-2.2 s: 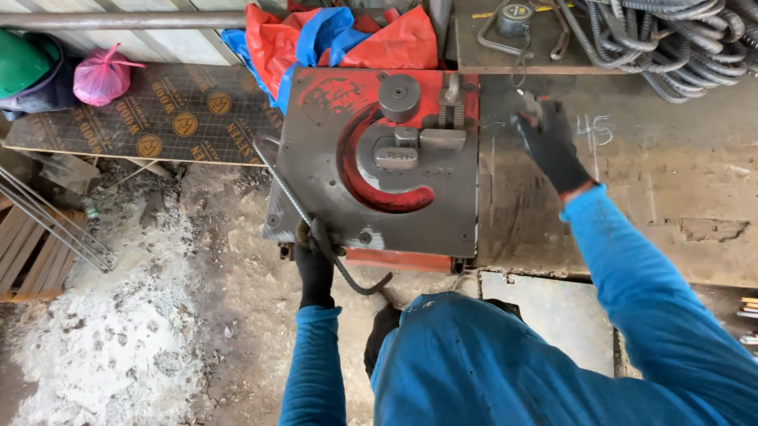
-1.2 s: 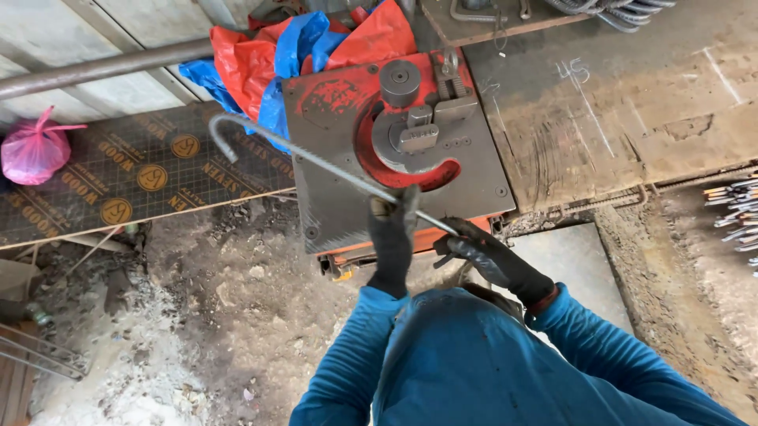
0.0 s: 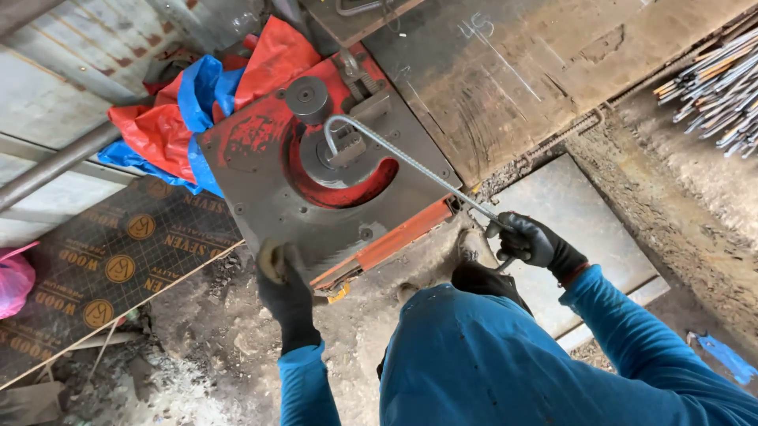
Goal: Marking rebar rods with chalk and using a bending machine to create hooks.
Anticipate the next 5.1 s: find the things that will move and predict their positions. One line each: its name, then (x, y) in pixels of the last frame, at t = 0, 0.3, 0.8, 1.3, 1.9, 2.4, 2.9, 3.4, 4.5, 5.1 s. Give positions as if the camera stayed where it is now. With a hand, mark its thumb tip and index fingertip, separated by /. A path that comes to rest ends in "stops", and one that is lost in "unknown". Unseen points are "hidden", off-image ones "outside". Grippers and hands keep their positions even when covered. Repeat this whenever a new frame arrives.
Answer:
steel rebar rod with hooked ends: (423, 169) (422, 170) (429, 163) (436, 160) (438, 157) (441, 157) (443, 141) (441, 148) (435, 155) (407, 194)
right hand: (505, 215)/(507, 232) (497, 209)/(490, 225) (528, 181)/(509, 188) (543, 188)/(519, 198) (548, 197)/(530, 196) (566, 189)/(550, 175) (582, 152)/(561, 142) (552, 178)/(537, 173) (559, 184)/(540, 200) (535, 231)/(524, 243)

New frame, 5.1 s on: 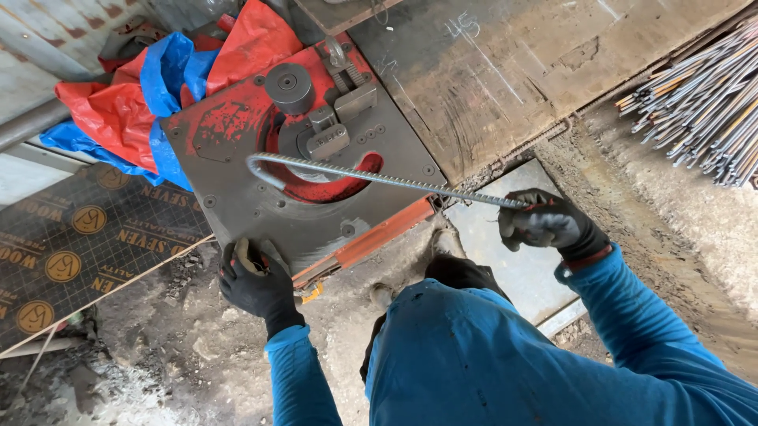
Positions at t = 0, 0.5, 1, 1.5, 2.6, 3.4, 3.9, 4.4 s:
steel rebar rod with hooked ends: (388, 180) (376, 121) (386, 99) (397, 93) (388, 94) (391, 88) (369, 107) (372, 105)
left hand: (257, 256)/(242, 241) (256, 259)/(239, 250) (290, 239)/(266, 251) (316, 231)/(295, 220) (318, 212)/(302, 218) (315, 220)/(298, 220) stops
right hand: (515, 220)/(503, 232) (471, 102)/(487, 126) (461, 54)/(469, 69) (503, 21)/(495, 13) (477, 94)/(485, 83) (486, 78)/(481, 66) (442, 81)/(444, 65) (450, 65)/(446, 53)

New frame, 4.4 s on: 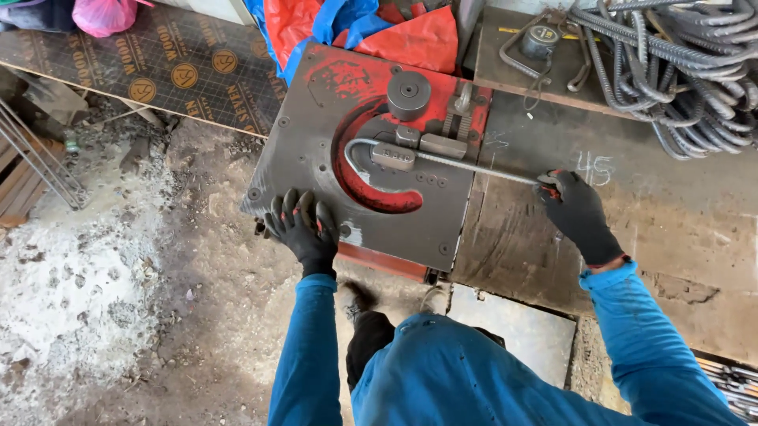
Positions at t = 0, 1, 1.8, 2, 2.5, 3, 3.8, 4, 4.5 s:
steel rebar rod with hooked ends: (448, 161) (327, 203) (392, 243) (390, 240) (378, 230) (370, 224) (167, 117) (139, 142) (172, 236)
left hand: (324, 203)/(311, 191) (350, 136)/(363, 154) (404, 188)/(404, 209) (409, 191)/(416, 209) (420, 202)/(423, 221) (411, 203)/(412, 221) (282, 125)/(256, 132) (248, 132)/(236, 147) (242, 222)/(231, 236)
right hand: (543, 189)/(550, 177) (360, 317)/(371, 302) (420, 335)/(424, 317) (418, 339)/(422, 320) (467, 342)/(495, 356) (453, 348)/(445, 329) (251, 316)/(233, 297) (215, 298)/(205, 280) (203, 359)/(215, 347)

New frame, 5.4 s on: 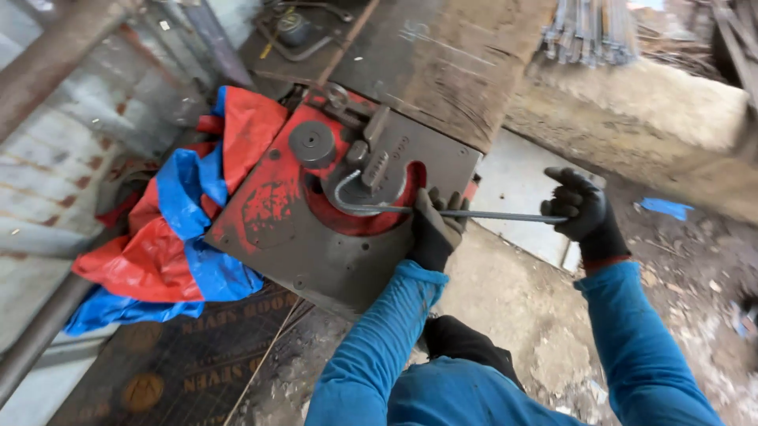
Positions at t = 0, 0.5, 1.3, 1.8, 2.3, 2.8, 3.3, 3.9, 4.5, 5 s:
steel rebar rod with hooked ends: (452, 213) (470, 188) (469, 193) (467, 198) (465, 210) (459, 225) (443, 244) (448, 235) (467, 227) (453, 228)
left hand: (422, 189)/(436, 191) (431, 174)/(449, 174) (428, 176)/(452, 176) (441, 180)/(454, 180) (445, 189)/(457, 190) (439, 197)/(455, 202) (436, 215)/(444, 220) (432, 206)/(450, 213) (435, 197)/(455, 203) (434, 195)/(460, 207)
right hand: (567, 172)/(546, 167) (573, 132)/(554, 129) (581, 136)/(564, 138) (586, 157)/(583, 165) (595, 190)/(593, 200) (596, 230)/(584, 242) (572, 297)/(555, 298) (583, 254)/(563, 252) (599, 224)/(591, 224) (602, 236)/(578, 229)

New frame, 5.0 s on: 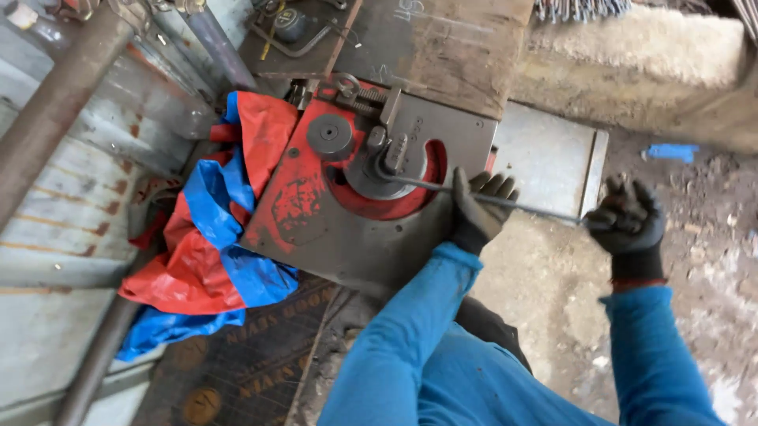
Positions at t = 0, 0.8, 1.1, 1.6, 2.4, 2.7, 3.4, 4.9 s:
steel rebar rod with hooked ends: (483, 199) (490, 195) (489, 199) (477, 227) (471, 212) (484, 208) (472, 214) (553, 173)
left hand: (459, 169)/(486, 177) (457, 170)/(476, 195) (458, 171)/(473, 194) (470, 182)/(470, 203) (458, 182)/(464, 207) (465, 176)/(474, 199) (466, 183)/(486, 214) (534, 159)/(527, 163)
right hand: (636, 181)/(611, 178) (629, 181)/(611, 173) (632, 192)/(618, 189) (619, 257)/(611, 247) (600, 247)/(591, 238) (613, 223)/(587, 215) (615, 216)/(567, 213) (649, 177)/(628, 188)

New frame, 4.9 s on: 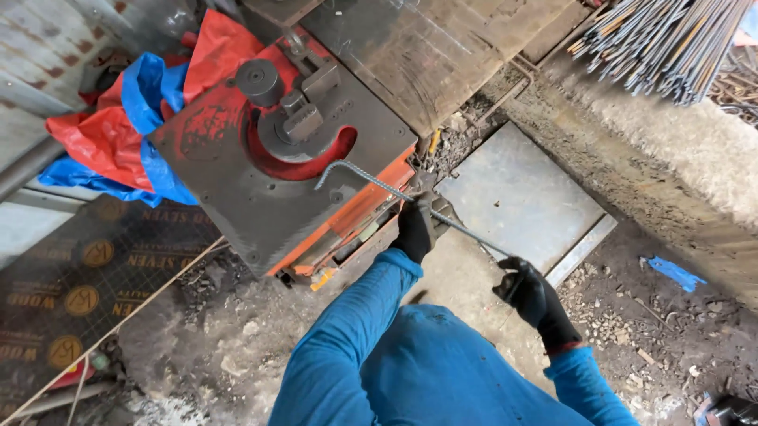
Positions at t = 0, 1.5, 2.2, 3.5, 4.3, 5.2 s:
steel rebar rod with hooked ends: (426, 211) (353, 89) (344, 82) stops
left hand: (429, 193)/(427, 194) (358, 83)/(355, 79) (366, 78)/(357, 63) (399, 100)/(388, 87) (404, 91)/(391, 80) (404, 107)/(389, 101)
right hand: (517, 260)/(499, 261) (438, 33)/(433, 29) (434, 41)/(442, 49) (438, 34)/(440, 28) (456, 56)/(466, 14) (424, 41)/(421, 19)

